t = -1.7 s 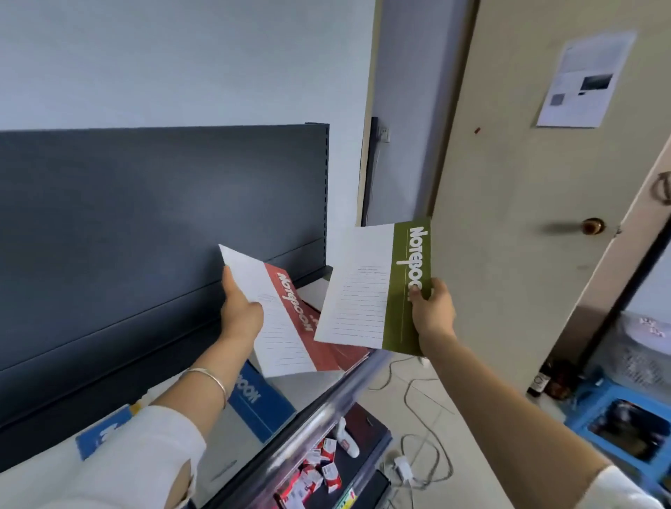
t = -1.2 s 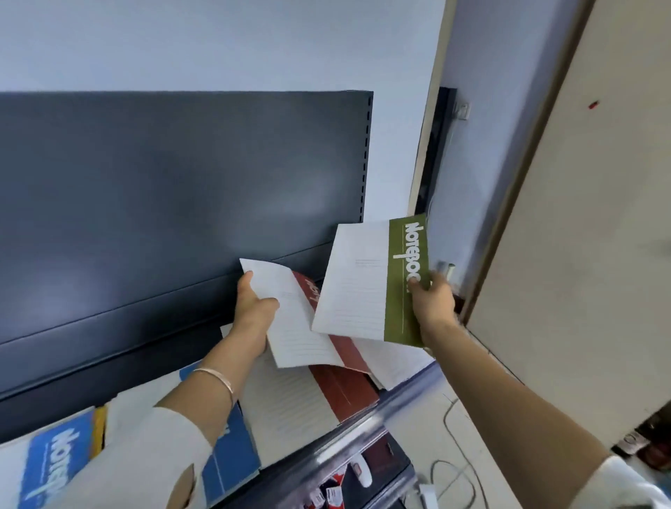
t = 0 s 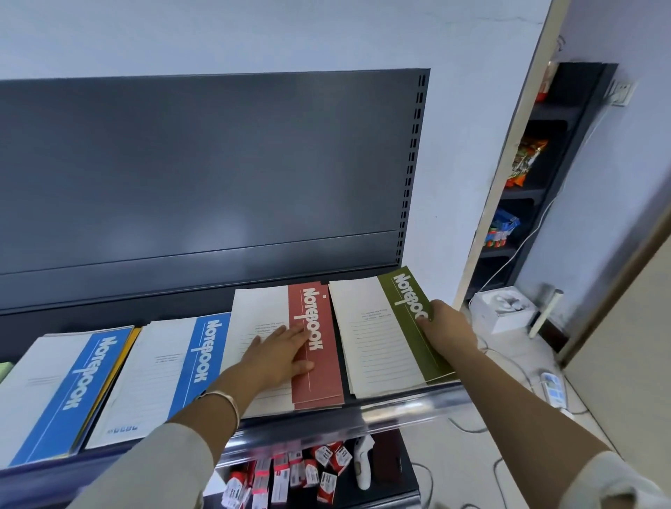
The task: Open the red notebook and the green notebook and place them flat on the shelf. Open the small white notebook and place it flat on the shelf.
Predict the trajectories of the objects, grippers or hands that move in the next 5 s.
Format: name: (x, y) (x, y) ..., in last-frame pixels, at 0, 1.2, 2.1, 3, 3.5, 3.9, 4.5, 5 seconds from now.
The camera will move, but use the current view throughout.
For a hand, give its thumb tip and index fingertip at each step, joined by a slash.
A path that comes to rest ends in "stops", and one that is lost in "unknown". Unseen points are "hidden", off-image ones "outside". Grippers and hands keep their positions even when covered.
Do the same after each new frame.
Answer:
red and white notebook: (285, 344) (282, 324) stops
green and white notebook: (390, 331) (388, 299) stops
left hand: (313, 361)/(312, 324) outside outside outside outside outside outside outside
right hand: (418, 311)/(426, 312) outside/(11, 247) outside outside outside outside outside outside

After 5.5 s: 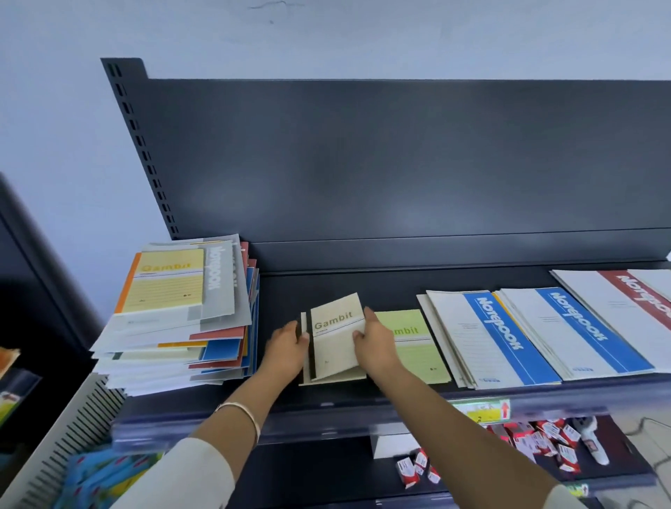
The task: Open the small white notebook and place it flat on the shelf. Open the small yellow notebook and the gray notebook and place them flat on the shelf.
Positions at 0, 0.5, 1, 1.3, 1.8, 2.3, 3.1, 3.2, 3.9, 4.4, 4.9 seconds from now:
small yellow Gambit notebook: (161, 280) (161, 280) (161, 280) (161, 280) (161, 280) (159, 284) (195, 241) (234, 235) (403, 341) stops
light gray and white notebook: (208, 289) (208, 289) (208, 289) (208, 289) (208, 289) (199, 255) (247, 261) (286, 253) (490, 313) (465, 335) (461, 336)
left hand: (306, 333)/(297, 319) (304, 353)/(320, 336) (309, 348)/(316, 322) (301, 311)/(301, 292) (110, 290)/(116, 272) (135, 270)/(124, 272) (181, 237)/(169, 205) (220, 231)/(208, 199) (391, 337)/(379, 319) (445, 348)/(430, 325) (446, 347)/(430, 323)
right hand: (361, 329)/(361, 314) (361, 351)/(355, 341) (376, 337)/(373, 321) (340, 306)/(334, 289) (189, 288)/(193, 272) (169, 281)/(177, 272) (258, 241)/(260, 241) (307, 237)/(308, 236) (551, 298)/(552, 296) (519, 324)/(521, 309) (479, 347)/(471, 327)

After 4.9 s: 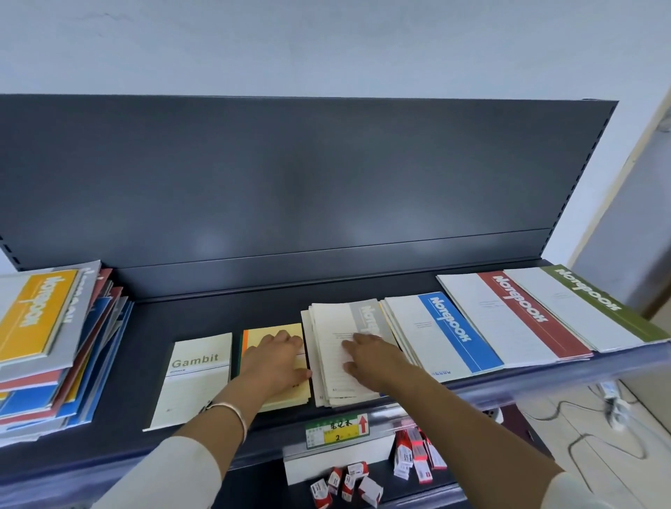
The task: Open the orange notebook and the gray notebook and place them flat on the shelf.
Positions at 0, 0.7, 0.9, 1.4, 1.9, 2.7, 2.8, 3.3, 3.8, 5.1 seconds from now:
light gray and white notebook: (351, 348) (366, 329) (366, 329) (366, 329) (366, 329) (366, 329) (366, 329) (366, 329) (366, 329) hidden
orange and white notebook: (23, 315) (23, 315) (23, 315) (19, 318) (1, 318) outside outside (47, 257) (322, 286) (341, 348)
light gray and white notebook: (65, 310) (65, 310) (65, 310) (65, 310) (31, 321) outside outside (36, 299) (365, 312) (443, 334)
left hand: (311, 365)/(302, 340) (63, 330)/(67, 314) outside outside outside outside outside outside (278, 303)/(275, 292) (402, 358)/(394, 330)
right hand: (345, 361)/(345, 341) (156, 315)/(155, 300) (60, 320)/(64, 301) outside/(11, 342) (23, 309)/(30, 310) outside outside (81, 270)/(74, 269) (385, 294)/(376, 295) (461, 319)/(458, 305)

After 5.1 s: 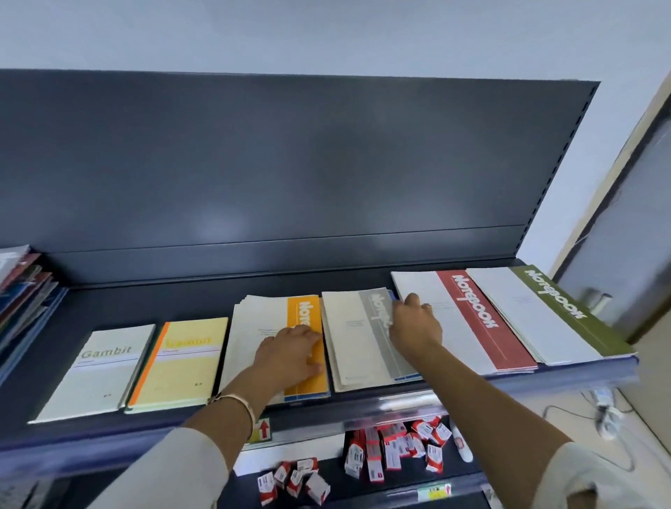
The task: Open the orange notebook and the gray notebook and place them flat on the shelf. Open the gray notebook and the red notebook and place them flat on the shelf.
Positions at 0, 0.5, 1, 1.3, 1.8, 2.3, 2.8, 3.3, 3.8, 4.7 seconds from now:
light gray and white notebook: (364, 338) (368, 337) (353, 319) stops
light gray and white notebook: outside outside outside outside outside outside outside outside (21, 253) (326, 313)
large gray and white notebook: outside outside outside outside outside outside outside outside (30, 273) (433, 315)
left hand: (323, 361)/(323, 329) (316, 357)/(315, 330) outside/(1, 314) outside outside outside outside outside outside (289, 315)/(287, 287)
right hand: (396, 322)/(397, 306) (347, 345)/(349, 329) (73, 315)/(80, 294) outside outside outside outside outside (88, 272)/(90, 269) (483, 337)/(486, 327)

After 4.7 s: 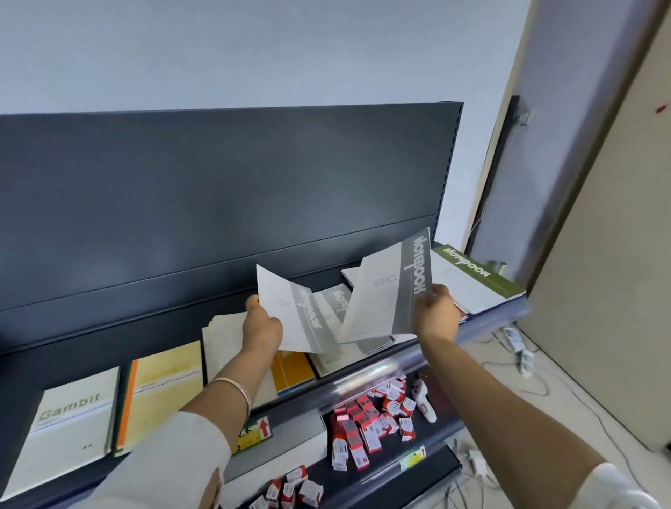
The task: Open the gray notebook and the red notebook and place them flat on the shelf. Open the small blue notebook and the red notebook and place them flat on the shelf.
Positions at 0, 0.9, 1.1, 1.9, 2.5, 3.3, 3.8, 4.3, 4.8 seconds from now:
light gray and white notebook: (297, 313) (336, 324) (335, 321) (334, 324) (340, 323) stops
large gray and white notebook: (388, 289) (392, 279) (387, 280) (389, 302) (398, 287) stops
left hand: (266, 320)/(257, 296) (316, 322)/(305, 301) (364, 319)/(360, 301) (376, 332)/(366, 315) (246, 327)/(241, 309) outside outside outside outside
right hand: (426, 297)/(426, 290) (433, 267)/(430, 267) (434, 266)/(429, 265) (407, 315)/(399, 306) (287, 312)/(277, 295) outside outside outside outside

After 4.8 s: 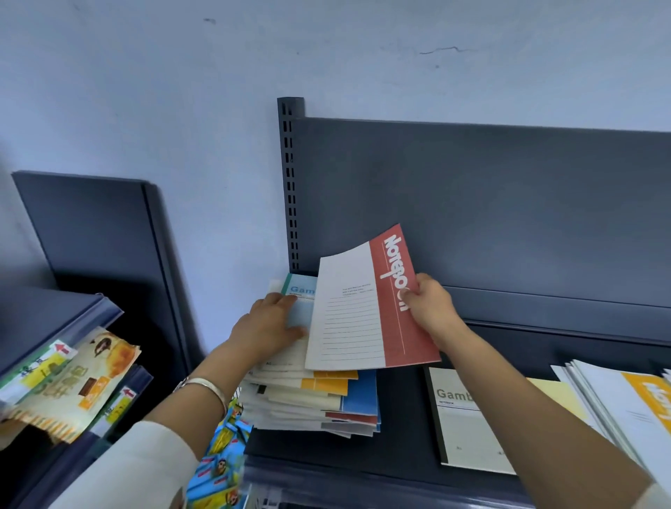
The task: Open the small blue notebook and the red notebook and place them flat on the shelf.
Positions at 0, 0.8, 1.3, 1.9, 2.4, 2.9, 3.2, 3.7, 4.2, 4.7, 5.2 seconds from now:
red and white notebook: (369, 304) (353, 312) (437, 323) outside (635, 419) (635, 425) outside outside outside outside outside
small blue Gambit notebook: (298, 304) (283, 304) (345, 299) (491, 381) (464, 406) (449, 402) (436, 394) (436, 394) (436, 394) hidden hidden
left hand: (306, 322)/(296, 290) (273, 315)/(255, 300) (324, 297)/(327, 283) (483, 382)/(473, 352) (480, 420)/(459, 384) (502, 433)/(457, 394) (558, 429)/(537, 398) outside outside outside outside
right hand: (404, 287)/(401, 285) (391, 296)/(386, 294) (473, 303)/(465, 303) outside (668, 389)/(652, 383) (670, 398)/(657, 391) outside outside outside outside outside

